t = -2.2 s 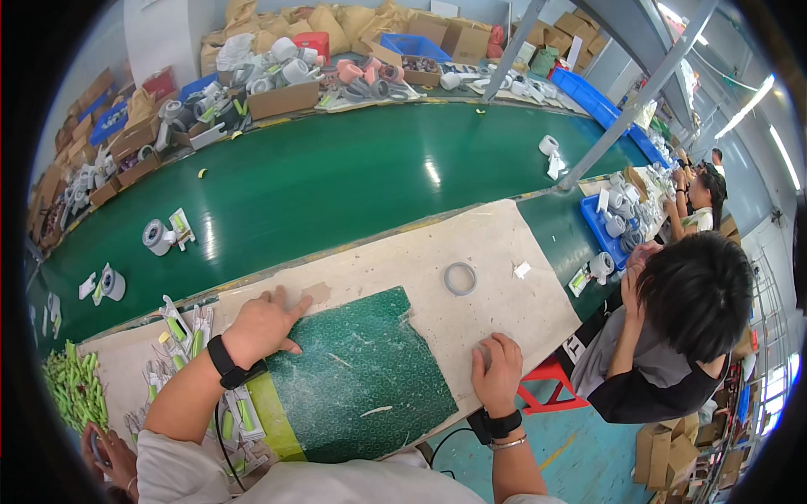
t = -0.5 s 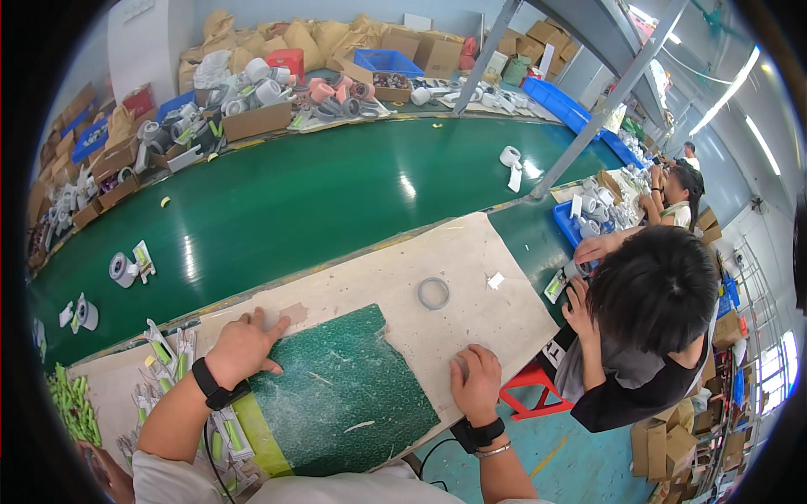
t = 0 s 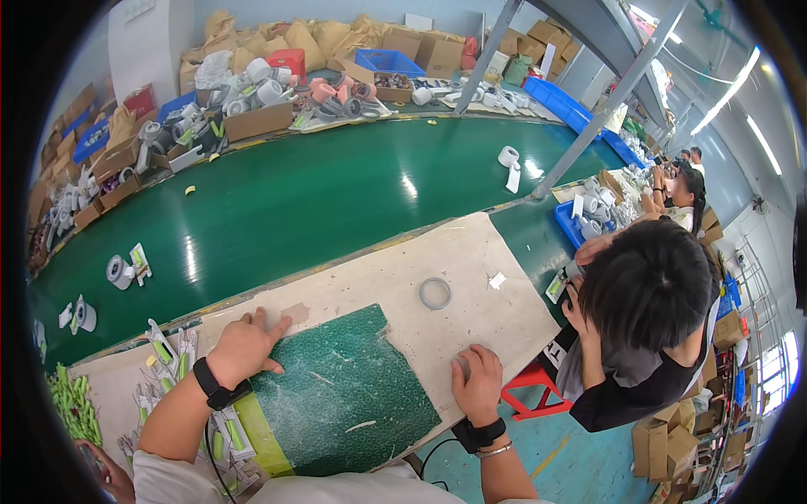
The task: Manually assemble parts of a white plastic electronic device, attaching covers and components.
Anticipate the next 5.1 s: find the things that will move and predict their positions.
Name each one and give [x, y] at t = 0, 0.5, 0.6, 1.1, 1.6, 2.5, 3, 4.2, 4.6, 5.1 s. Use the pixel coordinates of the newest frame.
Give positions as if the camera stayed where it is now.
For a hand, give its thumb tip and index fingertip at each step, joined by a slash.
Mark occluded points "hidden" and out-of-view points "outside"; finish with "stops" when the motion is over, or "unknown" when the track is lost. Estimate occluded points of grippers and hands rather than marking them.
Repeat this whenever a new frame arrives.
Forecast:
white handheld fan body: [511, 161] [511, 161] [511, 161] [511, 161] [494, 158] [237, 426] [271, 415] [233, 454] [181, 481] [201, 480]
gray plastic ring cover: [435, 294] [435, 294] [435, 294] [435, 294] [435, 294] [437, 295] [437, 296] [369, 397] [348, 393] [326, 417]
left hand: [279, 375]/[286, 320] [279, 374]/[286, 319] [280, 375]/[286, 320] [279, 375]/[287, 321] [280, 384]/[285, 331] [247, 330]/[292, 319] [222, 361]/[283, 352] [254, 371]/[313, 361] [267, 370]/[313, 368] [275, 373]/[322, 358]

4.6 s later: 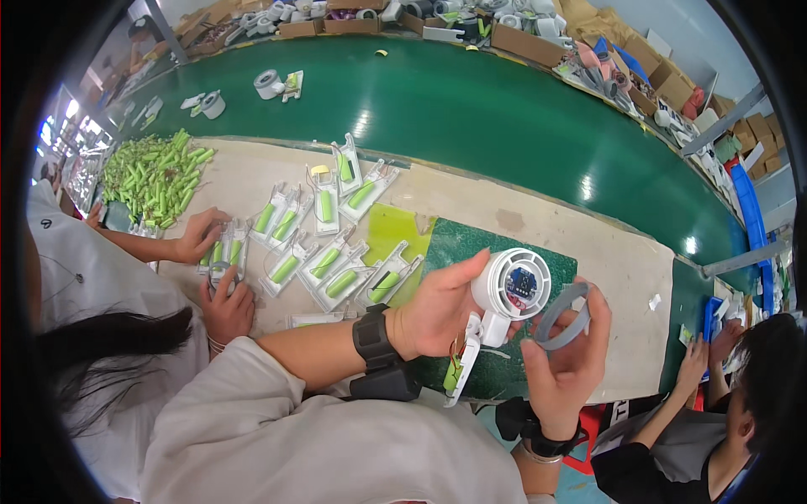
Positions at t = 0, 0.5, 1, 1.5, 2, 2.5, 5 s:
white handheld fan body: [504, 297] [515, 303] [499, 294] [505, 299] [515, 255] [429, 95] [373, 85]
gray plastic ring cover: [562, 316] [533, 327] [518, 318] [520, 329] [539, 224] [417, 76] [363, 72]
left hand: [479, 245]/[528, 273] [490, 253]/[542, 270] [488, 260]/[529, 255] [519, 350]/[521, 269] [524, 213]/[531, 229] [409, 65]/[422, 80] [450, 265]/[490, 209]
right hand: [515, 346]/[584, 288] [501, 336]/[558, 309] [486, 336]/[544, 289] [602, 331]/[566, 262] [599, 275]/[554, 246] [566, 346]/[567, 337] [551, 338]/[556, 336]

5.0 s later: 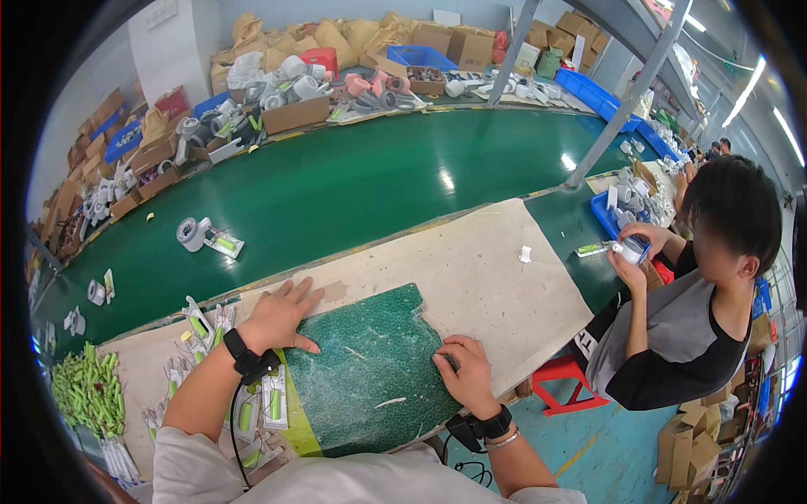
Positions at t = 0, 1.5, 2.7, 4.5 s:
white handheld fan body: [624, 249] [578, 217] [352, 433] [338, 400]
gray plastic ring cover: hidden [587, 214] [356, 385] [365, 400]
left hand: [316, 356]/[318, 291] [313, 362]/[314, 298] [311, 338]/[349, 339] [331, 367]/[361, 358]
right hand: [437, 358]/[442, 353] [574, 218]/[596, 210] [349, 412]/[359, 366] [391, 388]/[369, 363]

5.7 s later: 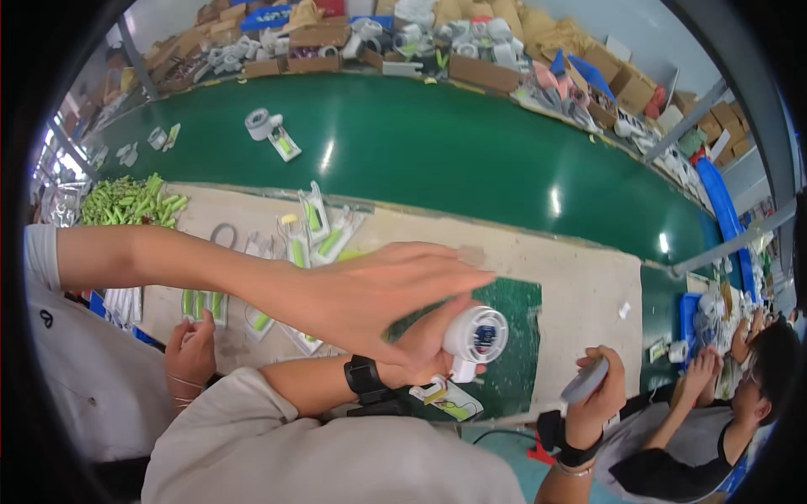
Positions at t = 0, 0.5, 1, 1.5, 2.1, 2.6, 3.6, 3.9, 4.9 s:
white handheld fan body: [472, 348] [448, 316] [466, 325] [476, 331] [471, 335] [478, 353] [440, 126] stops
gray plastic ring cover: [585, 379] [503, 345] [497, 343] [491, 358] [486, 355] [484, 377] [434, 108] stops
left hand: [465, 317]/[491, 319] [423, 264]/[463, 298] [443, 262]/[488, 294] [448, 268]/[492, 299] [451, 270]/[500, 295] [488, 387]/[490, 309] [388, 100]/[374, 112] [457, 303]/[473, 256] [430, 301]/[462, 249]
right hand: [580, 375]/[585, 356] [496, 365]/[507, 330] [468, 363]/[511, 328] [476, 367]/[492, 344] [480, 364]/[493, 331] [540, 368]/[519, 304] [540, 354]/[538, 350] [522, 362]/[527, 358] [516, 354]/[520, 352]

